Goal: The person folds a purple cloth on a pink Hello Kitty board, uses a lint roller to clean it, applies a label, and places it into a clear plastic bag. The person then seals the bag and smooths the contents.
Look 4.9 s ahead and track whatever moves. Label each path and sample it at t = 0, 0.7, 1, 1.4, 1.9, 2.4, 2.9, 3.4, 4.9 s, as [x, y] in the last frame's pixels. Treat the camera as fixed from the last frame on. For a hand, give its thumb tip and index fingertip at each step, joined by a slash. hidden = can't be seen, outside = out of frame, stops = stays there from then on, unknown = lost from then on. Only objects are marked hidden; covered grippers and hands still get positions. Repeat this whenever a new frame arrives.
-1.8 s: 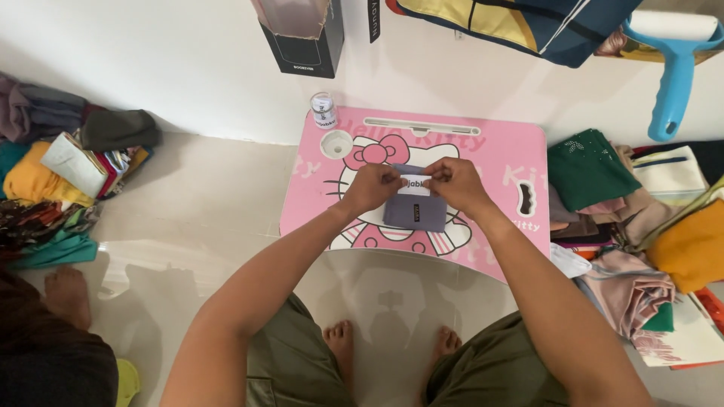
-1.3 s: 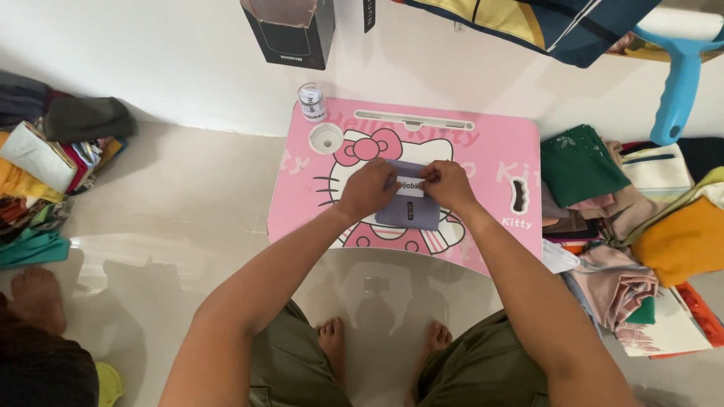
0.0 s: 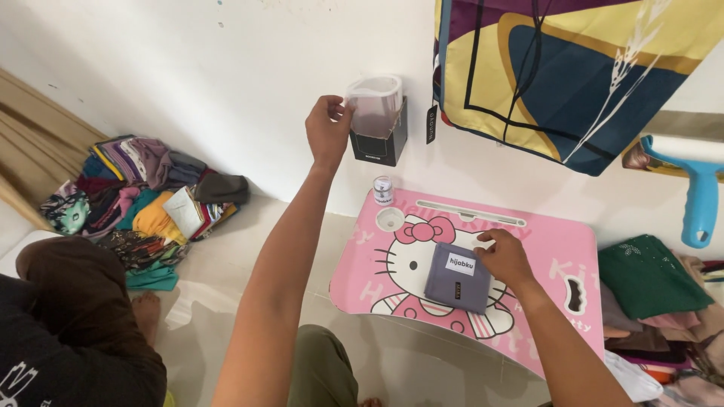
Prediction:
folded purple cloth: [457, 278] [457, 278] [457, 278] [457, 278] [457, 278] [457, 278] [457, 278] [457, 278] [453, 259]
white hijabku label: [460, 263] [460, 263] [460, 263] [460, 263] [460, 263] [460, 263] [460, 263] [460, 263] [457, 248]
clear plastic bag: hidden hidden hidden hidden hidden [378, 104] [383, 92] [390, 100] [412, 259]
left hand: [351, 108]/[341, 102] [359, 107]/[357, 105] [370, 111]/[371, 101] [382, 124]/[389, 110] [388, 125]/[385, 106] [386, 103]/[389, 95] [379, 58]/[376, 61] [360, 78]/[347, 63] [382, 243]/[380, 230]
right hand: [478, 252]/[479, 239] [478, 257]/[478, 244] [479, 259]/[478, 245] [479, 258]/[477, 245] [479, 259]/[477, 246] [480, 260]/[477, 248] [482, 257]/[478, 250] [465, 230]/[463, 233] [461, 249]/[467, 232]

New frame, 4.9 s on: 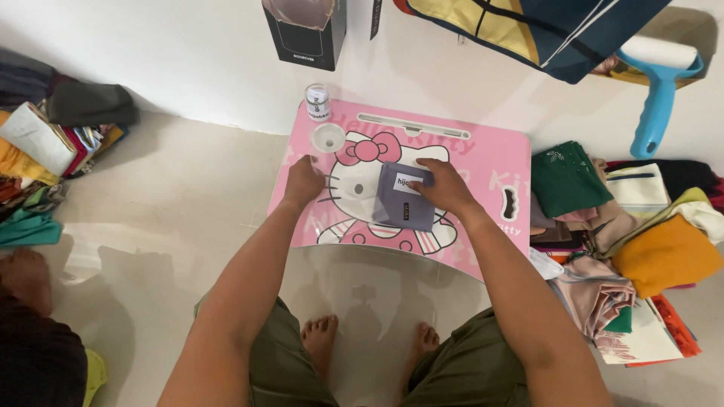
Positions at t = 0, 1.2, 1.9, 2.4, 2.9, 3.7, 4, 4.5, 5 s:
folded purple cloth: [405, 197] [415, 199] [419, 212] [420, 217] [416, 219] [418, 213] [420, 209] [421, 210] [406, 204]
white hijabku label: [408, 183] [424, 189] [424, 202] [425, 206] [423, 207] [421, 207] [421, 204] hidden hidden
left hand: [320, 179]/[316, 162] [392, 236]/[398, 197] [390, 252]/[399, 217] [377, 255]/[414, 220] [383, 250]/[414, 217] [399, 232]/[410, 209] [407, 220]/[402, 209] [411, 213]/[398, 213] [404, 215]/[396, 214]
right hand: [412, 184]/[417, 162] [421, 190]/[437, 168] [415, 256]/[410, 217] [423, 254]/[413, 226] [422, 256]/[413, 228] [429, 234]/[420, 217] [436, 230]/[434, 225] [437, 216]/[440, 200] [395, 214]/[408, 189]

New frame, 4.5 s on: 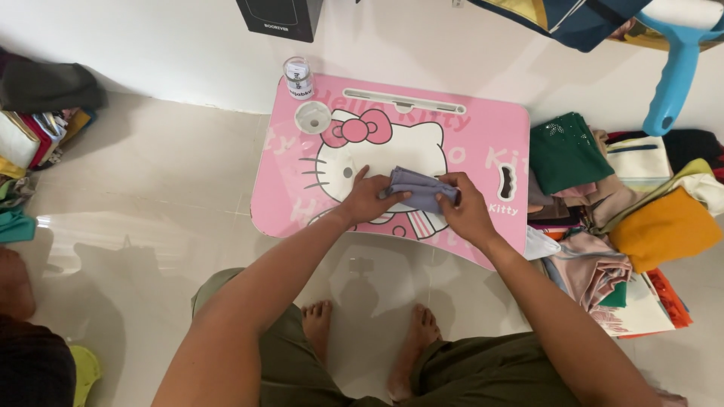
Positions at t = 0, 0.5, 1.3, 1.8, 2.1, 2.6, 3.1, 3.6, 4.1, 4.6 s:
folded purple cloth: [422, 191] [405, 185] [401, 189] [399, 193] [400, 191] [400, 184] [400, 177] [407, 177] [409, 165] [411, 155]
left hand: [410, 194]/[397, 195] [403, 196]/[393, 194] [405, 203]/[397, 174] [399, 197]/[395, 172] [401, 197]/[394, 173] [401, 193]/[383, 161] [407, 189]/[385, 183] [408, 151]/[391, 161] [401, 131]/[395, 133] [402, 113]/[399, 112]
right hand: [439, 198]/[442, 180] [394, 197]/[407, 169] [399, 186]/[402, 169] [395, 185]/[403, 175] [394, 184]/[407, 176] [392, 181]/[412, 178] [390, 167]/[412, 171] [403, 156]/[411, 166] [399, 143]/[404, 108] [404, 136]/[395, 107]

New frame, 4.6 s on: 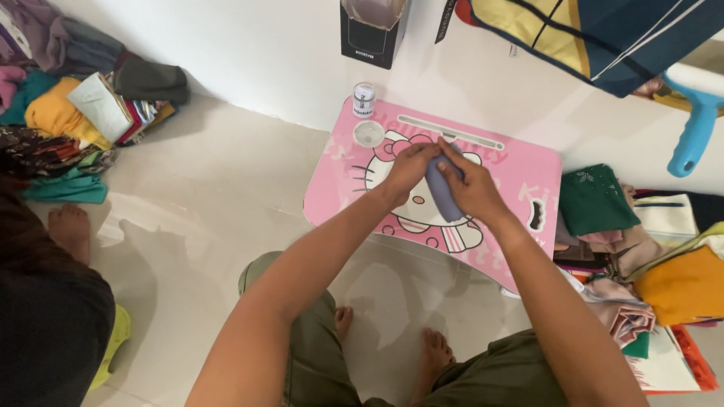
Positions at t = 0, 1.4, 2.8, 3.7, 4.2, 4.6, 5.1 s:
folded purple cloth: [445, 184] [504, 174] [492, 177] [498, 174] [497, 174] [497, 172] [474, 179]
clear plastic bag: hidden [418, 180] [457, 191] [462, 185] [464, 188] [459, 178] [443, 169]
left hand: [442, 146]/[438, 146] [429, 152]/[432, 139] [456, 162]/[459, 145] [445, 156]/[450, 152] [454, 176]/[454, 149] [453, 180]/[452, 141] [443, 181]/[452, 143]
right hand: [441, 166]/[437, 139] [490, 159]/[518, 128] [482, 168]/[503, 136] [488, 164]/[511, 136] [485, 167]/[508, 137] [508, 161]/[511, 123] [472, 184]/[493, 148]

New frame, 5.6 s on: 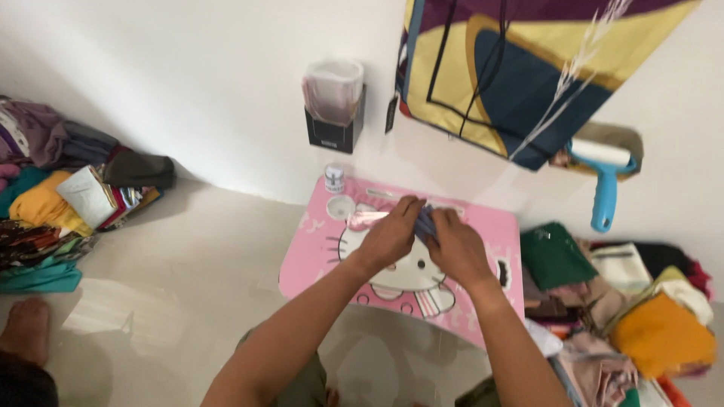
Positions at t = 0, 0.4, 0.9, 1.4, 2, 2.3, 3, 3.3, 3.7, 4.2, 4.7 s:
folded purple cloth: [428, 228] [438, 233] [446, 235] [430, 244] [414, 241] [403, 226] [404, 221] [405, 214] [403, 209] [404, 200] [397, 205]
clear plastic bag: [382, 215] [386, 197] [394, 208] [382, 203] [374, 191] [362, 190] [363, 180] [376, 188] [376, 183] [383, 188] [380, 188]
left hand: [409, 230]/[423, 202] [415, 231]/[445, 210] [426, 247]/[423, 221] [393, 207]/[407, 213] [414, 220]/[411, 219] [399, 206]/[395, 204] [397, 199]/[401, 198] [414, 212]/[408, 208] [393, 197]/[396, 197] [408, 208]/[408, 203] [387, 193]/[391, 186]
right hand: [426, 238]/[433, 218] [429, 232]/[461, 182] [441, 230]/[451, 208] [429, 235]/[437, 214] [414, 238]/[450, 197] [413, 245]/[415, 231] [413, 241]/[420, 225] [420, 238]/[429, 219] [411, 237]/[430, 214] [411, 234]/[441, 216] [412, 237]/[439, 218]

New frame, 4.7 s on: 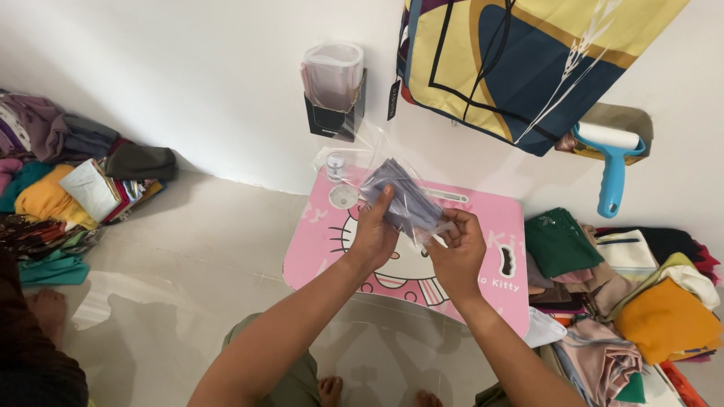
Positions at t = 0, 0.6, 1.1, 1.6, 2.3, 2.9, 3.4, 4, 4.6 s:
folded purple cloth: [402, 200] [400, 200] [399, 197] [404, 199] [418, 214] [420, 217] [414, 216] [420, 212] [424, 215]
white hijabku label: hidden hidden hidden [408, 192] [421, 198] [424, 201] [420, 201] [424, 200] [427, 205]
clear plastic bag: [385, 183] [391, 186] [384, 182] [393, 190] [409, 204] [411, 206] [409, 206] [414, 206] [420, 213]
left hand: [392, 188]/[396, 180] [396, 185]/[401, 183] [391, 180]/[398, 182] [372, 176]/[408, 176] [389, 184]/[430, 196] [396, 188]/[431, 197] [407, 192]/[421, 205] [414, 193]/[427, 204] [405, 178]/[428, 187]
right hand: [418, 234]/[446, 214] [419, 226]/[448, 215] [410, 233]/[435, 228] [410, 245]/[408, 217] [410, 266]/[409, 207] [415, 267]/[411, 208] [418, 256]/[413, 214] [418, 263]/[413, 214] [424, 269]/[413, 210]

